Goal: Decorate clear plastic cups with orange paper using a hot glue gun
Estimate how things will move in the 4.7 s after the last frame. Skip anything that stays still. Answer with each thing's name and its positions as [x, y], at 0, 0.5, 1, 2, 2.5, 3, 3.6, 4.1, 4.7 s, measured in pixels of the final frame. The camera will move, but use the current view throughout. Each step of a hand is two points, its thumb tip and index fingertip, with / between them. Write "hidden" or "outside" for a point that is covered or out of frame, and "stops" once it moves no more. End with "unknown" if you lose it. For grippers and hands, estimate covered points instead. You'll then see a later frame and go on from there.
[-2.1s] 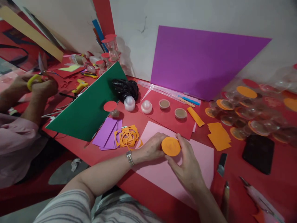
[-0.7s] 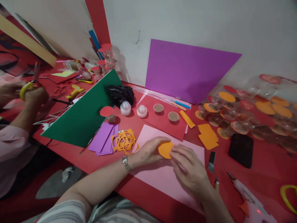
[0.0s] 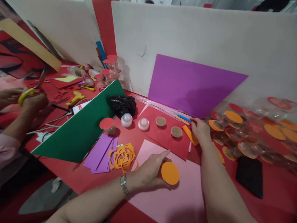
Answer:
clear plastic hourglass with orange paper ends: [170, 173] [170, 174] [172, 180] [175, 183] [175, 183] [175, 183] [174, 179] [176, 180] [177, 180]
purple marker pen: hidden hidden hidden [195, 195] outside [239, 207] [203, 197] [198, 200] [196, 199]
left hand: [174, 194]/[170, 152] [173, 190]/[173, 155] [172, 188]/[175, 161] [171, 192]/[170, 174] outside/[164, 207] [161, 156]/[161, 160] [177, 199]/[174, 176] [177, 193]/[171, 183] [175, 191]/[171, 183]
right hand: [189, 120]/[188, 119] [188, 117]/[190, 117] [192, 118]/[191, 118] [190, 193]/[185, 190] outside/[201, 217] [232, 197]/[221, 191] [186, 184]/[188, 183] [181, 187]/[182, 188] [180, 185]/[180, 188]

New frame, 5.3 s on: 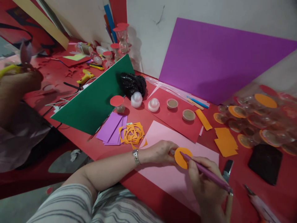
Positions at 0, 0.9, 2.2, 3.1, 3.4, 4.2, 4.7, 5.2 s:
purple marker pen: [207, 173] [220, 178] [213, 172] [214, 173] [211, 176] [215, 178] [217, 176] [228, 182]
right hand: [191, 160]/[189, 162] [199, 165]/[200, 163] [197, 161]/[195, 161] [198, 162]/[195, 163] [196, 165]/[193, 169] [198, 165]/[194, 168] [200, 165]/[196, 170] [207, 168]/[209, 168]

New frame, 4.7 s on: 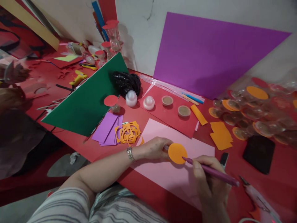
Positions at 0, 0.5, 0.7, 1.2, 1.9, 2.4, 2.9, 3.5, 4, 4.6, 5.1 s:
purple marker pen: [211, 170] [222, 175] [221, 170] [208, 169] [199, 166] [194, 174] [195, 177] [210, 181] [198, 164] [200, 175] [202, 175]
left hand: [176, 162]/[176, 154] [175, 162]/[176, 154] [171, 163]/[176, 146] [172, 161]/[174, 154] stops
right hand: [195, 160]/[192, 165] [202, 163]/[204, 162] [201, 160]/[206, 161] [192, 159]/[194, 159] [186, 157]/[186, 158] [180, 163]/[180, 165] [180, 166]/[180, 168] [191, 167]/[193, 174] [184, 157]/[184, 158] [185, 163]/[186, 169] [186, 164]/[187, 172]

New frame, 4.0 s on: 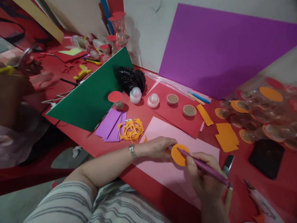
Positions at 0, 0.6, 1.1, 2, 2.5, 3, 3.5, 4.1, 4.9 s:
purple marker pen: [203, 165] [205, 176] [208, 176] [208, 167] [218, 175] [216, 173] [204, 164] [208, 176] [208, 168]
right hand: [188, 157]/[188, 158] [189, 163]/[190, 169] [191, 164]/[192, 172] [193, 157]/[193, 159] [201, 162]/[201, 165] [199, 161]/[200, 164] [190, 155]/[191, 156] [190, 164]/[191, 171] [194, 158]/[193, 158]

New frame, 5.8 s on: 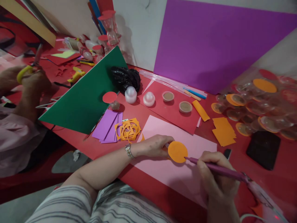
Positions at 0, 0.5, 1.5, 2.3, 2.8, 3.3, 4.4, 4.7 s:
purple marker pen: [216, 168] [207, 162] [222, 169] [212, 164] [199, 164] [188, 161] [186, 163] [184, 162]
left hand: [174, 159]/[174, 151] [173, 159]/[174, 151] [171, 158]/[176, 149] [169, 135]/[167, 138] [170, 139]/[169, 141] [170, 143]/[165, 143] [163, 140]/[163, 147] [165, 141]/[162, 146]
right hand: [197, 159]/[198, 166] [193, 153]/[194, 153] [201, 158]/[206, 159] [200, 162]/[205, 159] [190, 164]/[197, 160] [184, 162]/[185, 158] [184, 164]/[182, 163] [182, 163]/[181, 161]

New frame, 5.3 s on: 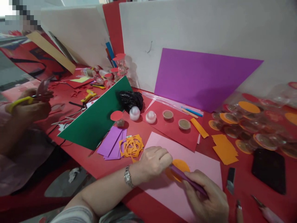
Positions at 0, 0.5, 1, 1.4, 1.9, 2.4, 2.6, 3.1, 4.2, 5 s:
purple marker pen: [187, 180] [196, 173] [194, 156] [197, 161] [197, 161] [197, 161] [197, 161] [197, 161] [196, 158] [191, 159]
left hand: [168, 157]/[166, 163] [167, 151]/[171, 146] [155, 145]/[157, 124] [155, 149]/[150, 120] [148, 146]/[142, 121] [149, 144]/[142, 122] [149, 143]/[142, 123] [150, 142]/[143, 123] [170, 158]/[174, 153] [168, 153]/[173, 141]
right hand: [185, 179]/[183, 178] [198, 174]/[198, 170] [200, 164]/[200, 157] [204, 163]/[227, 148] [207, 164]/[228, 150] [205, 166]/[224, 150] [206, 166]/[226, 150] [211, 163]/[222, 151] [200, 163]/[202, 158] [194, 165]/[192, 162]

